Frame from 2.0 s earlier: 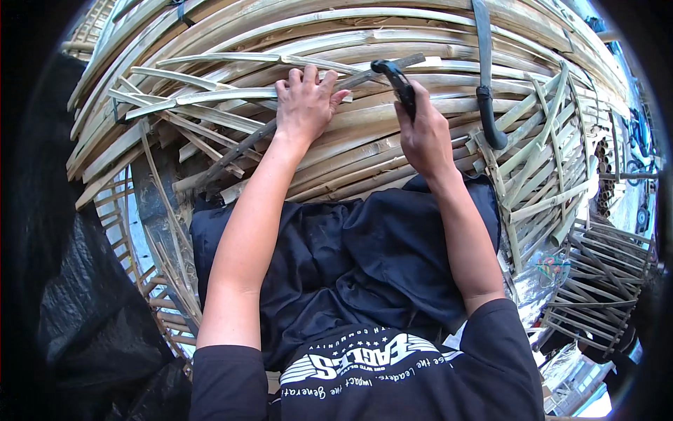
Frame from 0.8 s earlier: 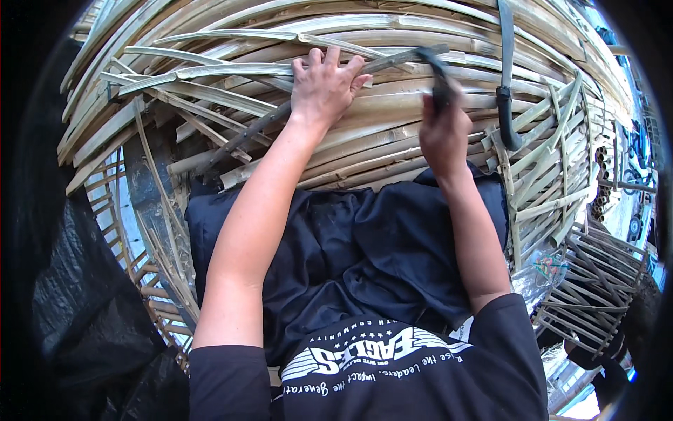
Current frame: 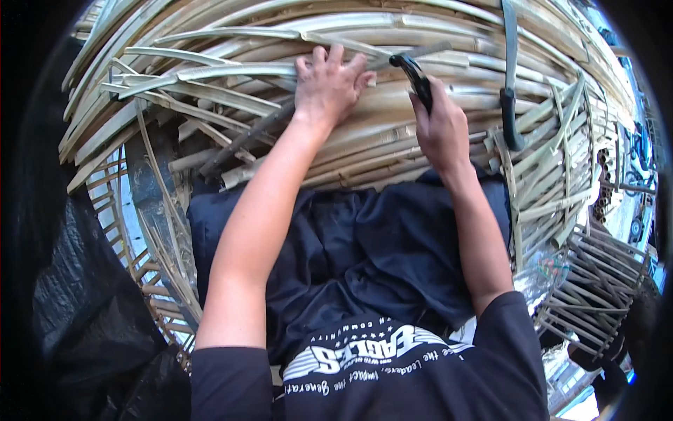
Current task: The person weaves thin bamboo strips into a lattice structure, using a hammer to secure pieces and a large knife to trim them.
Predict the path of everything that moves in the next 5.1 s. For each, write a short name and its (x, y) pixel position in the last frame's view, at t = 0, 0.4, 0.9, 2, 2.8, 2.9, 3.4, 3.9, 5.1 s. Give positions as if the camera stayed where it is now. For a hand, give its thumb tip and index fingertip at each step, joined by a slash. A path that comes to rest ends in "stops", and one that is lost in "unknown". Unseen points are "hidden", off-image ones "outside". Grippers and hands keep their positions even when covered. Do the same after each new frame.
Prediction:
black claw hammer: (417, 80) (461, 82) (442, 64) (461, 136) (453, 144) (435, 136) (93, 187) hidden hidden
bamboo frame of slats nailed to a crosspiece: (247, 92) (250, 94) (256, 85) (205, 105) (84, 245) (83, 251) (52, 251) hidden hidden
left hand: (373, 77)/(363, 61) (372, 77)/(361, 59) (365, 75)/(356, 64) (236, 115)/(233, 96) (76, 286)/(74, 244) (73, 291)/(72, 250) unknown
right hand: (420, 100)/(428, 81) (442, 94)/(455, 87) (419, 61)/(429, 62) (399, 239)/(400, 81) (390, 167)/(402, 116) (365, 159)/(382, 113) (82, 244)/(90, 183) unknown

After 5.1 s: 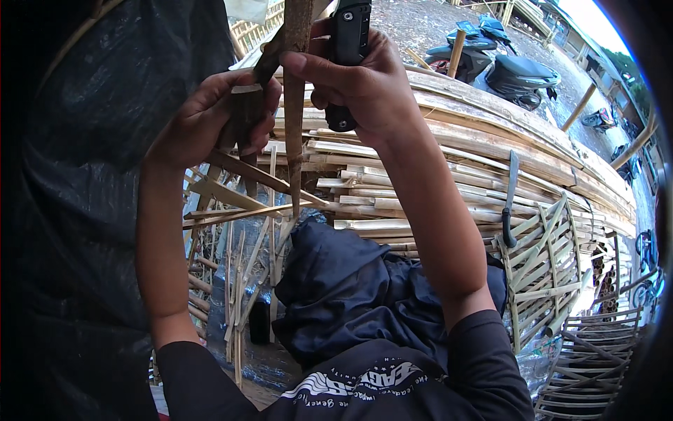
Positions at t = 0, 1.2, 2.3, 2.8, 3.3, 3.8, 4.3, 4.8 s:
black claw hammer: (350, 37) (422, 86) (357, 59) (420, 71) (461, 58) (418, 95) (445, 125) (467, 158)
bamboo frame of slats nailed to a crosspiece: (250, 147) (290, 158) (259, 159) (293, 158) (248, 101) (274, 98) (279, 108) (330, 101)
left hand: (248, 87)/(279, 96) (324, 94)/(343, 114) (211, 40)/(272, 52) (260, 143)/(263, 136) (207, 37)/(222, 23) (254, 44)/(265, 23) (251, 43)/(262, 24) (313, 61)/(327, 41)
right hand: (287, 66)/(308, 49) (368, 84)/(385, 84) (305, 64)/(318, 55) (372, 63)/(377, 52) outside (373, 116)/(387, 104) (409, 132)/(424, 126) (439, 170)/(451, 163)

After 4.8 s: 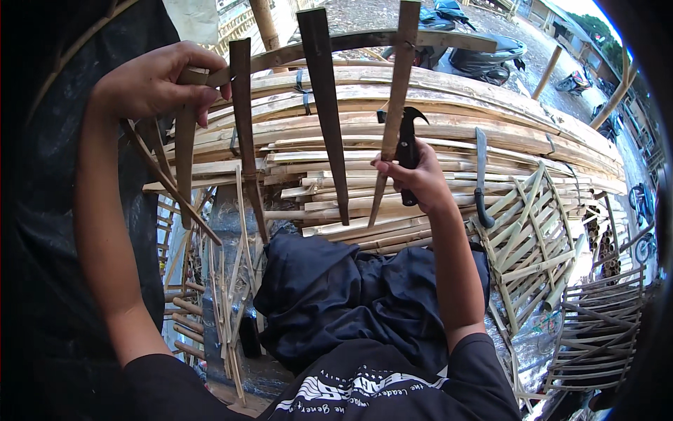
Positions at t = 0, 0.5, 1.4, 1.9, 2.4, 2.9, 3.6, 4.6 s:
black claw hammer: (406, 147) (465, 161) (452, 164) (459, 175) stops
bamboo frame of slats nailed to a crosspiece: (244, 124) (287, 126) (301, 146) (307, 135) (285, 141) (329, 119) (393, 118) (464, 122)
left hand: (214, 94)/(229, 69) (258, 93)/(272, 70) (260, 122)/(266, 109) (272, 118)/(278, 100) (263, 114)/(271, 110) (166, 82)/(173, 63) (224, 166)/(220, 152) (240, 271)/(239, 264)
right hand: (377, 165)/(392, 155) (444, 164)/(447, 160) (451, 172)/(458, 167) (522, 100)/(523, 93) (470, 113)/(476, 100) (496, 97)/(503, 94) (555, 120)/(555, 115) (588, 160)/(586, 148)

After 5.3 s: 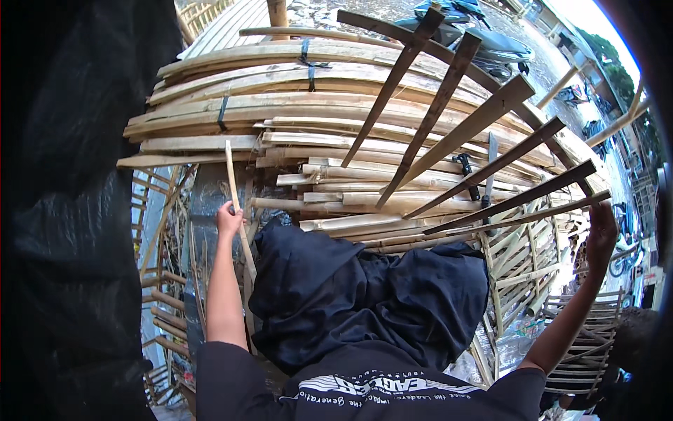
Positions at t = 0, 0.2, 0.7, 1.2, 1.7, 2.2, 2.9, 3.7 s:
thin bamboo strip: (237, 208) (227, 184) (311, 131) (336, 143) (337, 145) (345, 139) (347, 134) (376, 141)
left hand: (241, 209)/(235, 201) (229, 182)/(232, 184) (294, 132)/(299, 142) (315, 140)/(318, 150) (317, 142)/(321, 151) (324, 134)/(327, 143) (326, 129)/(329, 140) (332, 123)/(347, 122)

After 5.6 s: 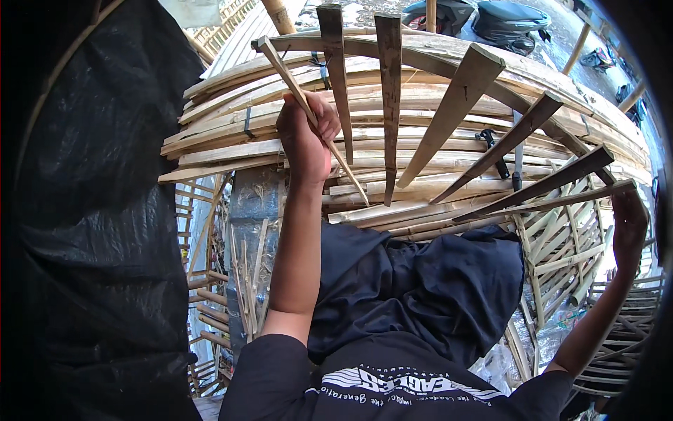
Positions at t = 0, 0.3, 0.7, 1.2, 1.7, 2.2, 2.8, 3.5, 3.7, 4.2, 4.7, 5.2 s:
bamboo frame of slats nailed to a crosspiece: (478, 121) (482, 120) (483, 120) (482, 122) (482, 123) (481, 127) (484, 132) (450, 117) (441, 126) (444, 151) stops
thin bamboo strip: (319, 126) (314, 122) (312, 118) (316, 124) (301, 127) (297, 131) (294, 130) (299, 132) (303, 128) (342, 120) (361, 107) (362, 109)
left hand: (286, 93)/(317, 115) (290, 90)/(312, 109) (287, 88)/(311, 106) (280, 81)/(280, 51) (278, 72)/(259, 33) (274, 78)/(254, 34) (275, 80)/(251, 41) (302, 76)/(275, 42) (306, 79)/(283, 47) (353, 73)/(319, 34) (358, 59)/(320, 19) (357, 67)/(325, 27)

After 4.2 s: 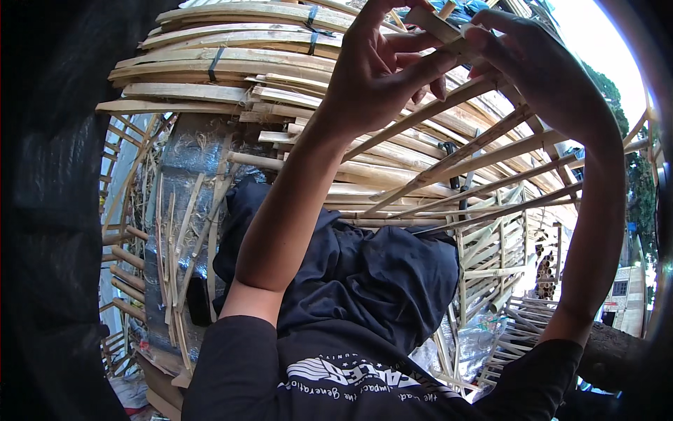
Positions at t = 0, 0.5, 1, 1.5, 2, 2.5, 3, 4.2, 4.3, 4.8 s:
bamboo frame of slats nailed to a crosspiece: (492, 156) (494, 157) (493, 158) (497, 163) (508, 167) (508, 161) (456, 149) (421, 64) (384, 50) (394, 41)
thin bamboo strip: (405, 89) (428, 88) (428, 90) (414, 92) (415, 89) (385, 97) (354, 102) (307, 43) (275, 43) (238, 28)
left hand: (452, 61)/(440, 12) (470, 55)/(450, 4) (469, 62)/(449, 12) (468, 61)/(454, 35) (464, 55)/(456, 30) (403, 57)/(399, 25) (334, 38)/(330, 0) outside outside outside
right hand: (471, 43)/(472, 43) (482, 46)/(480, 51) (482, 50)/(480, 53) (472, 46)/(480, 57) (478, 44)/(480, 65) (614, 177)/(602, 163) (596, 233)/(585, 219) (601, 110)/(596, 103) (581, 103)/(574, 97) (584, 126)/(579, 120)

